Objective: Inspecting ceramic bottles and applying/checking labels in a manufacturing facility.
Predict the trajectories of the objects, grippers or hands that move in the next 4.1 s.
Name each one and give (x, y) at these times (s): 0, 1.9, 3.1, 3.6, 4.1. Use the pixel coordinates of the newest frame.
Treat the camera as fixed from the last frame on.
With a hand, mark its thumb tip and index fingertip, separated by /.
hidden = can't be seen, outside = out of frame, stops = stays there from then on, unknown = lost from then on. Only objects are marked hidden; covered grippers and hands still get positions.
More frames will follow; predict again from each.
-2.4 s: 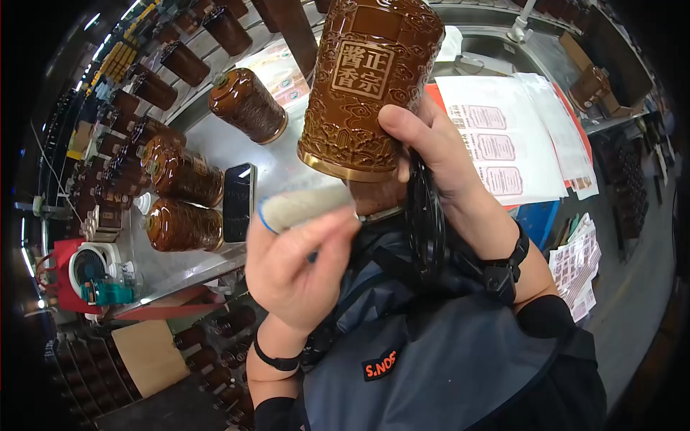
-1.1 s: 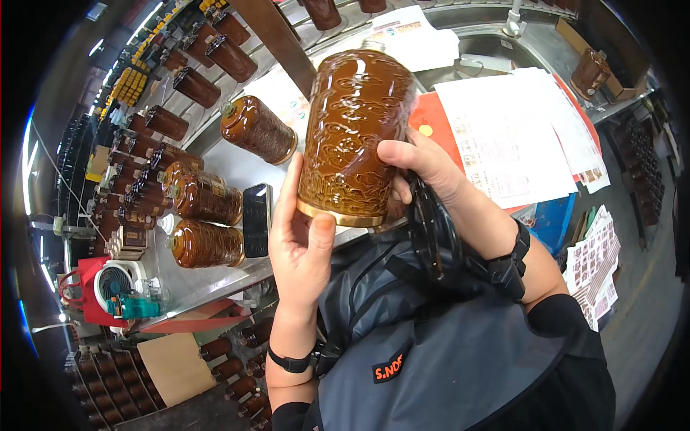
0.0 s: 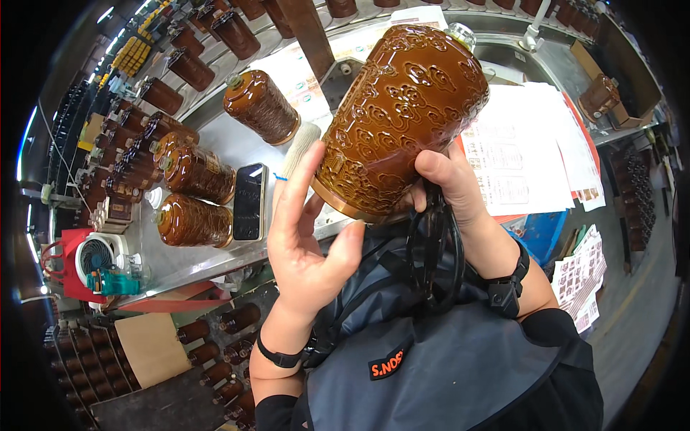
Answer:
brown embossed ceramic bottle with gold trim: (399, 121) (442, 151) (377, 109) (337, 114) (332, 123)
black scissors: (434, 239) (484, 264) (449, 186) (417, 194) (411, 212)
left hand: (349, 214)/(313, 143) (308, 204)/(307, 169) (388, 193)/(290, 133) (346, 204)/(263, 144) (307, 211)/(258, 144)
right hand: (413, 156)/(391, 128) (542, 196)/(405, 104) (439, 92)/(404, 103) (398, 76)/(366, 108) (397, 90)/(366, 126)

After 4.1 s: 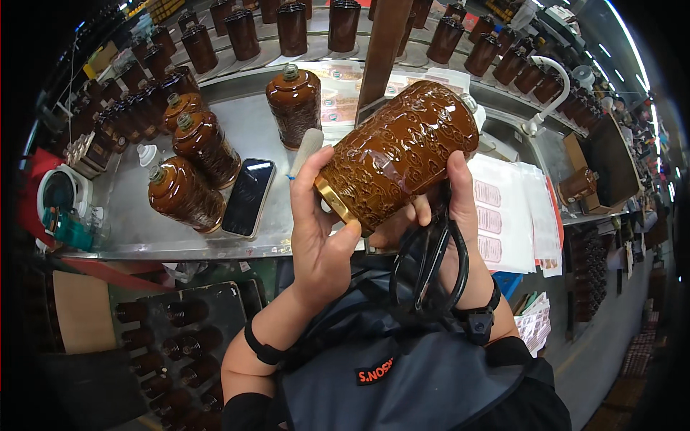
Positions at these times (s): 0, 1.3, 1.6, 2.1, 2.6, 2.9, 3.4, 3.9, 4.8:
brown embossed ceramic bottle with gold trim: (399, 156) (395, 170) (542, 198) (562, 223) (547, 218) (509, 207) (506, 236) (501, 222) (481, 221)
black scissors: (433, 248) hidden hidden hidden hidden hidden (482, 307) (483, 298) (468, 301)
left hand: (356, 224)/(323, 146) (466, 214)/(456, 133) (558, 294)/(588, 244) (546, 294)/(577, 251) (538, 269)/(565, 225) (489, 244)/(510, 196) (467, 264)/(472, 199) (456, 257)/(463, 186) (431, 247)/(425, 177)
right hand: (454, 150)/(416, 167) (422, 177)/(416, 160) (511, 199)/(507, 170) (544, 231)/(547, 205) (533, 234)/(531, 201) (526, 240)/(504, 198) (522, 260)/(491, 247) (527, 249)/(491, 227) (513, 245)/(477, 237)

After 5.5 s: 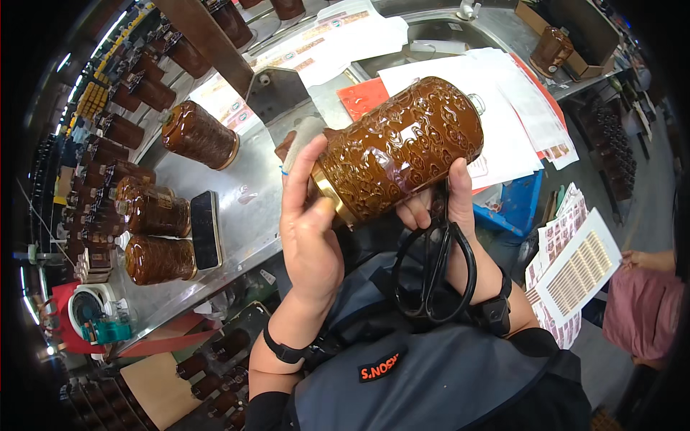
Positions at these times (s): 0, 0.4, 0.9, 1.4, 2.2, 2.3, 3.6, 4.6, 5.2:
brown embossed ceramic bottle with gold trim: (399, 149) (402, 148) (402, 158) (402, 156) (403, 161) (403, 161) (399, 146) (358, 138) (352, 145)
black scissors: (436, 250) (438, 250) (433, 258) (435, 256) (432, 258) (432, 258) (438, 239) (399, 221) (405, 230)
left hand: (325, 197)/(310, 140) (353, 226)/(313, 143) (326, 220)/(316, 156) (352, 239)/(317, 147) (338, 224)/(320, 158) (341, 225)/(321, 157) (366, 210)/(337, 149) (329, 207)/(282, 141) (314, 211)/(288, 157)
right hand: (464, 151)/(404, 150) (473, 155)/(407, 159) (474, 174)/(403, 167) (476, 169)/(406, 156) (468, 177)/(401, 164) (467, 176)/(403, 169) (463, 142)/(405, 146) (403, 118)/(373, 133) (407, 125)/(374, 141)

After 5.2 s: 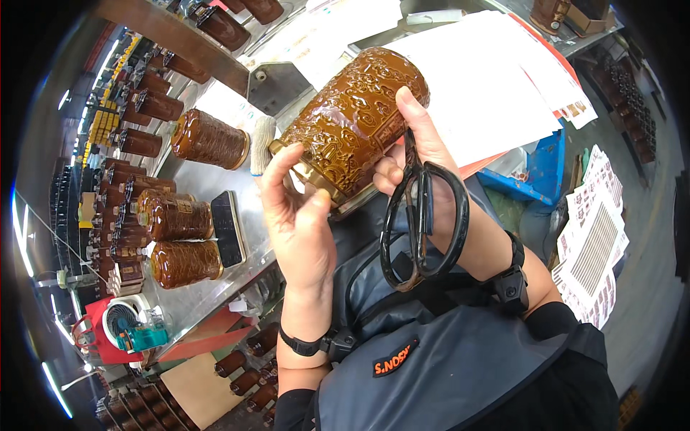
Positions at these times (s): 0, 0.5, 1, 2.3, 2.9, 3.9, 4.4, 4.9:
brown embossed ceramic bottle with gold trim: (350, 124) (355, 126) (346, 133) (211, 273) (208, 237) (199, 262) (188, 270) (195, 271)
black scissors: (418, 205) (420, 207) (435, 217) (318, 300) (304, 275) (292, 289) (282, 298) (301, 307)
left hand: (321, 195)/(287, 145) (286, 181)/(280, 148) (280, 193)/(284, 159) (242, 309)/(188, 308) (236, 290)/(210, 292) (292, 344)/(278, 349) (218, 374)/(199, 371) (213, 325)/(191, 316)
right hand: (404, 94)/(375, 117) (404, 100)/(377, 117) (407, 100)/(365, 110) (237, 273)/(228, 229) (218, 246)/(221, 187) (199, 253)/(204, 219) (182, 241)/(200, 246) (196, 260)/(202, 233)

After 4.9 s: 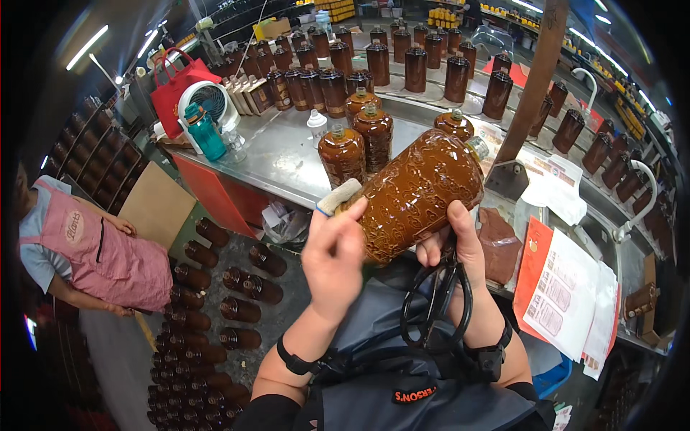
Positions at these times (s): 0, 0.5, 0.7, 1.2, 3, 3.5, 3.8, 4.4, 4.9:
brown embossed ceramic bottle with gold trim: (415, 197) (428, 223) (453, 243) (507, 227) (347, 121) (423, 200) (464, 262) (516, 259) (511, 255)
black scissors: (441, 293) (469, 307) (503, 315) (515, 303) (463, 235) (495, 302) (484, 341) (503, 340) (498, 332)
left hand: (361, 227)/(349, 199) (404, 282)/(365, 212) (436, 300)/(403, 234) (480, 283)/(471, 211) (305, 105)/(323, 86) (379, 169)/(415, 153) (467, 248)/(468, 230) (462, 309)/(475, 251) (456, 307)/(471, 249)
right hand: (450, 204)/(436, 189) (476, 235)/(448, 216) (515, 253)/(490, 225) (556, 238)/(519, 221) (453, 185)/(493, 162) (485, 242)/(460, 212) (467, 300)/(459, 264) (529, 290)/(501, 245) (517, 287)/(497, 247)

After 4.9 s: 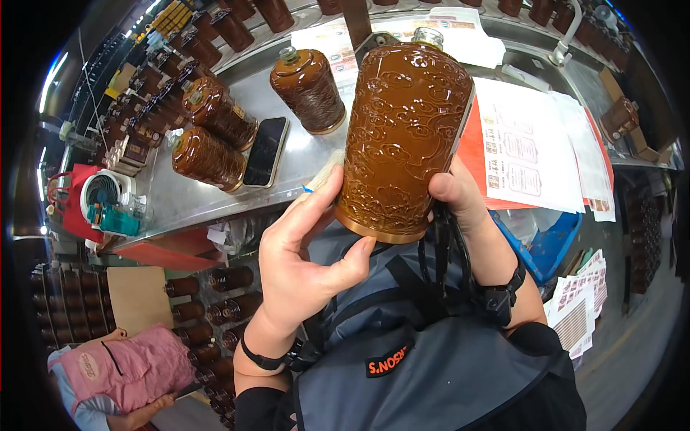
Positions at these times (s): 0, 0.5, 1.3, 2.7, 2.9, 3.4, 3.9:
brown embossed ceramic bottle with gold trim: (403, 140) (388, 140) (373, 140) (388, 136) stops
black scissors: (446, 242) (435, 256) (423, 246) (418, 251) (418, 257) (419, 251) (417, 256)
left hand: (367, 243)/(339, 167) (329, 229)/(314, 172) (334, 242)/(311, 179) (344, 237)/(316, 172) (345, 239)/(316, 173) (341, 237)/(316, 172) (331, 233)/(325, 173)
right hand: (430, 180)/(393, 137) (403, 187)/(381, 138) (393, 183)/(375, 141) (418, 173)/(377, 143) (419, 182)/(380, 145) (421, 172)/(380, 143) (423, 186)/(383, 137)

